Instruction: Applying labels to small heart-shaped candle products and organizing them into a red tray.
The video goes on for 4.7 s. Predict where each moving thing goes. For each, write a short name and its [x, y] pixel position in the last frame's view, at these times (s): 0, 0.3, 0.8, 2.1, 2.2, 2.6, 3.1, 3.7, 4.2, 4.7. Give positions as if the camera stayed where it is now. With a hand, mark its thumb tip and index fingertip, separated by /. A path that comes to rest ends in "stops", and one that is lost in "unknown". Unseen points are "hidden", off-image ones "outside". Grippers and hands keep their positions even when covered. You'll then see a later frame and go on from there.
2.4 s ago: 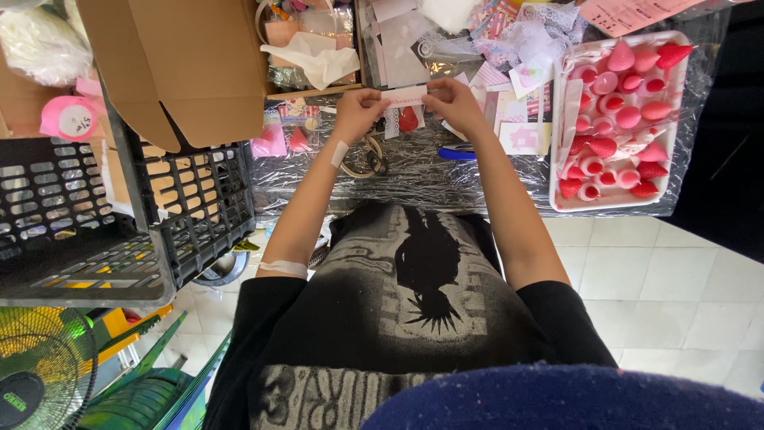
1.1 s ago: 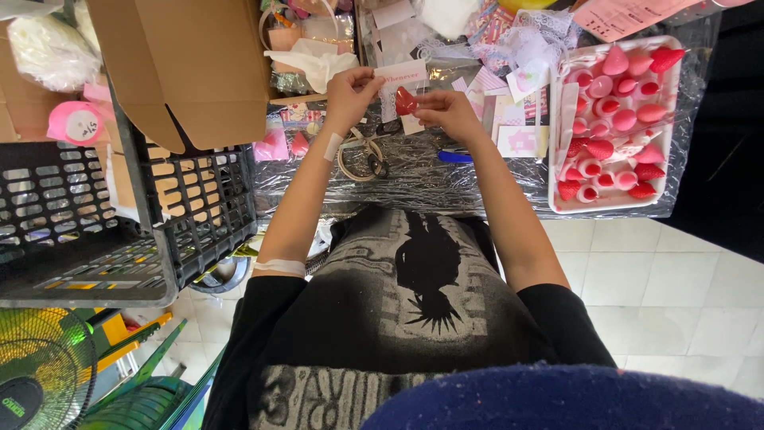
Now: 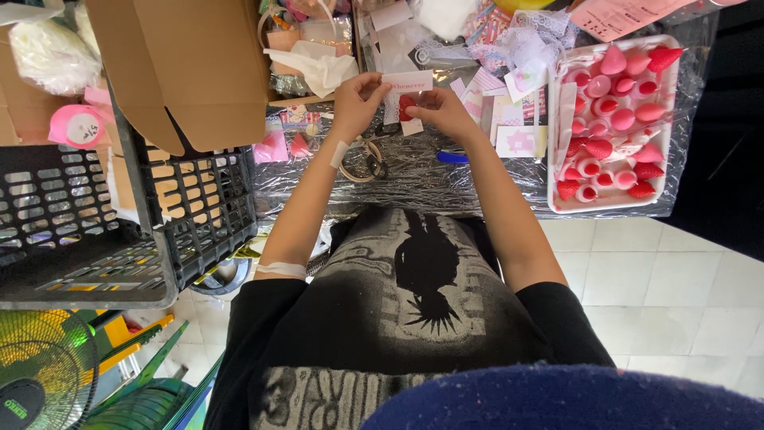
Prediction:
right hand: [410, 111]/[405, 97] [421, 86]/[419, 81] [402, 118]/[415, 82] [430, 86]/[430, 82] [432, 84]/[431, 80] [431, 84]/[426, 72] [432, 86]/[429, 76] [434, 85]/[430, 81] [434, 85]/[434, 78] [430, 86]/[427, 80]

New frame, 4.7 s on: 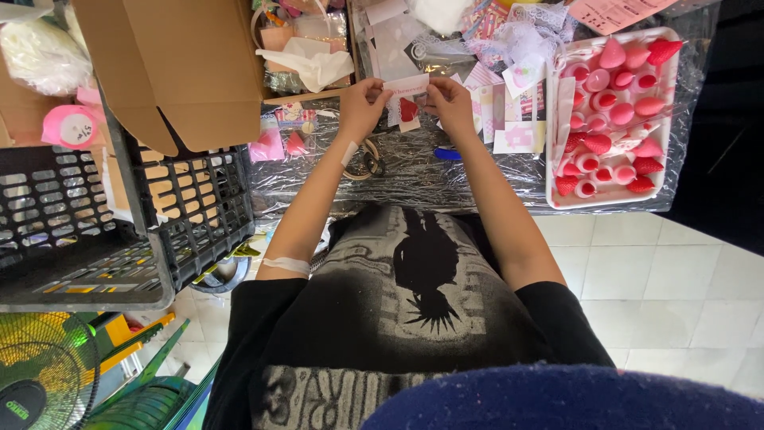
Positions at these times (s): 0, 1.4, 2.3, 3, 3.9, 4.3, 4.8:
clear packet with red candle, lace and pink header label: [407, 99] [407, 102] [407, 105] [407, 105] [405, 109] [409, 124] [408, 119]
blue stapler: [446, 153] [446, 153] [446, 153] [446, 153] [456, 145] [465, 79] [443, 73]
left hand: [390, 91]/[384, 87] [392, 94]/[386, 83] [388, 94]/[384, 86] [396, 97]/[390, 84] [395, 101]/[389, 93] [399, 114]/[395, 109] [402, 109]/[397, 102]
right hand: [429, 85]/[426, 80] [424, 86]/[425, 81] [424, 95]/[424, 86] [423, 95]/[424, 88] [460, 162]/[460, 139] [470, 71]/[455, 68] [446, 52]/[440, 62]

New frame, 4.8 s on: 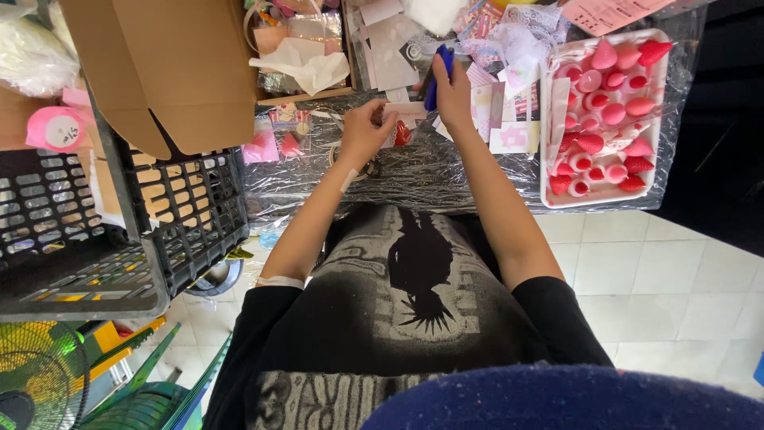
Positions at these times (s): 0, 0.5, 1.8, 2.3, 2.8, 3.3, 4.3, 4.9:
blue stapler: [437, 79] [436, 88] [442, 82] [443, 86] [420, 91] [414, 88] [422, 80] [432, 90]
left hand: [396, 114]/[390, 106] [401, 113]/[394, 106] [403, 117]/[396, 106] [395, 114]/[387, 104] [404, 121]/[391, 102] [401, 115]/[393, 114] [404, 116]/[386, 116] [380, 122]/[381, 112]
right hand: [439, 56]/[433, 66] [448, 57]/[436, 77] [445, 59]/[435, 78] [457, 53]/[443, 71] [421, 63]/[419, 79] [422, 62]/[412, 79] [424, 59]/[415, 77] [428, 101]/[452, 78]

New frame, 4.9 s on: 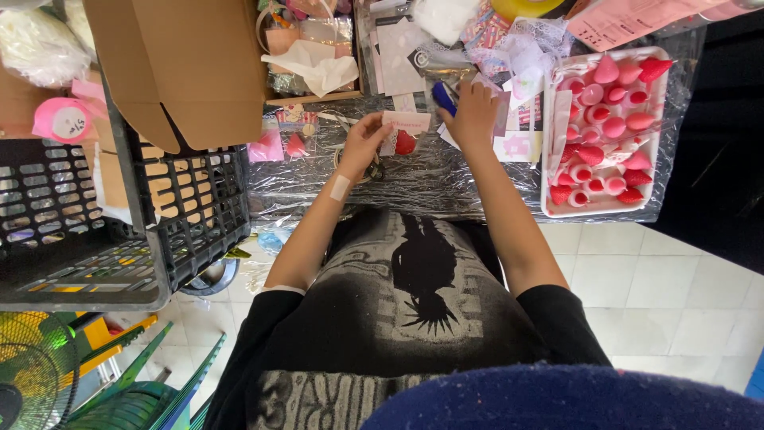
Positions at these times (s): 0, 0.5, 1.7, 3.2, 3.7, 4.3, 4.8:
clear packet with red candle, lace and pink header label: [405, 133] [408, 125] [410, 116] [413, 112] [410, 106] [415, 115] [417, 121]
right hand: [438, 107]/[463, 85] [422, 119]/[417, 116] [420, 131]/[417, 119] [421, 111]/[418, 105] [419, 108]/[415, 100] [415, 124]/[415, 107] [407, 132]/[418, 106]

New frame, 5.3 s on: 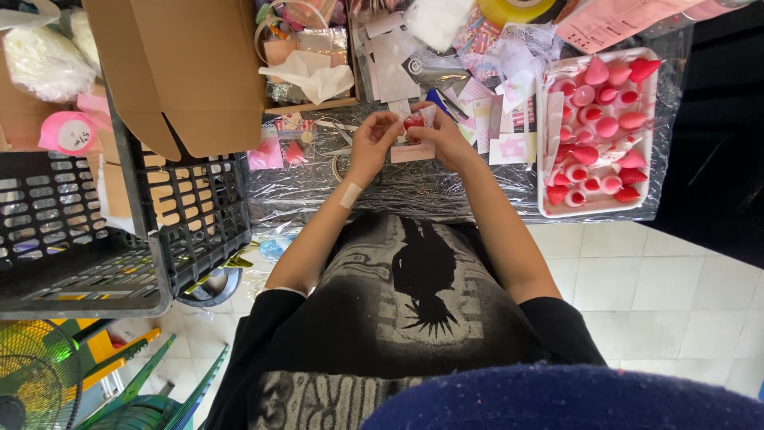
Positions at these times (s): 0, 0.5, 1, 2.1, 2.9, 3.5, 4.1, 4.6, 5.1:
clear packet with red candle, lace and pink header label: [413, 133] [409, 129] [396, 124] [395, 121] [416, 111] [409, 108] [342, 134] [332, 147] [332, 150]
left hand: [398, 126]/[396, 119] [401, 142]/[399, 128] [390, 134]/[389, 124] [387, 121]/[389, 112] [404, 128]/[398, 113] [403, 129]/[397, 116] [342, 148]/[327, 149] [328, 168]/[311, 163] [345, 164]/[306, 154]
right hand: [409, 132]/[414, 109] [412, 127]/[414, 110] [411, 131]/[412, 117] [403, 136]/[402, 122] [411, 126]/[410, 115] [418, 97]/[413, 96] [419, 140]/[413, 122] [422, 151]/[418, 137] [425, 153]/[420, 139]

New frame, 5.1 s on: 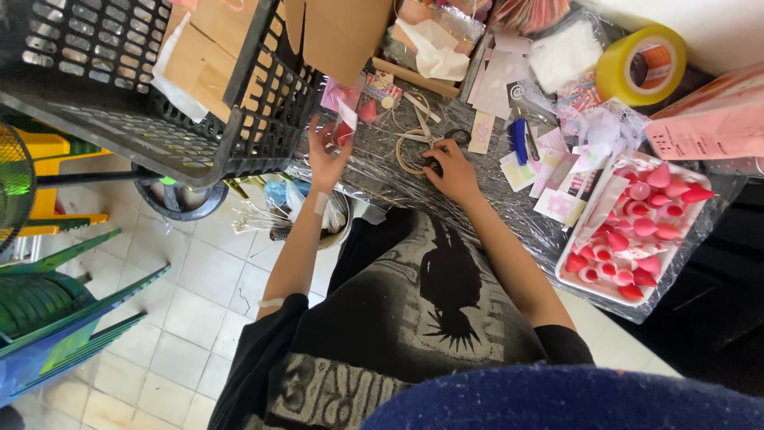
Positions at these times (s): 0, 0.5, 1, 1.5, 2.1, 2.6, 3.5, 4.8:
left hand: [349, 143]/[318, 115] [342, 135]/[333, 121] [354, 148]/[318, 117] [349, 147]/[318, 116] [383, 163]/[369, 129] [434, 172]/[435, 160] [509, 119]/[517, 109] [537, 75]/[533, 72]
right hand: [425, 170]/[427, 156] [426, 171]/[429, 157] [427, 170]/[430, 156] [438, 173]/[440, 157] [466, 194]/[472, 178] [544, 197]/[539, 189] [596, 164]/[598, 169] [584, 159]/[587, 160]

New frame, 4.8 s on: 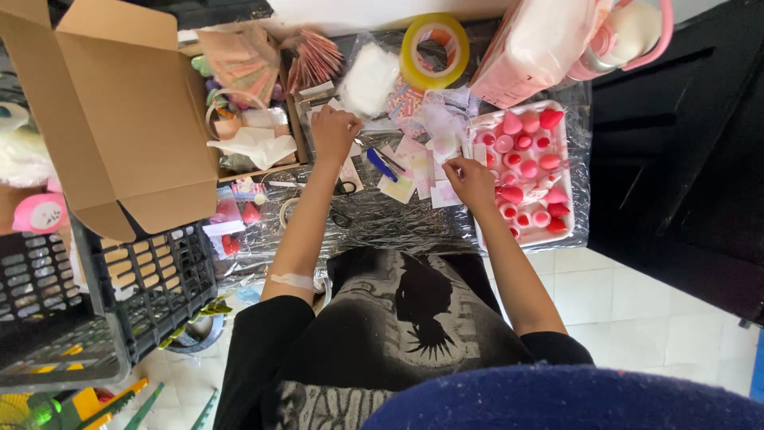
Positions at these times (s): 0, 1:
small empty clear plastic bag: [346, 121] [364, 221]
left hand: [362, 125]/[356, 125] [345, 217]/[352, 213]
right hand: [444, 165]/[449, 163] [386, 215]/[383, 213]

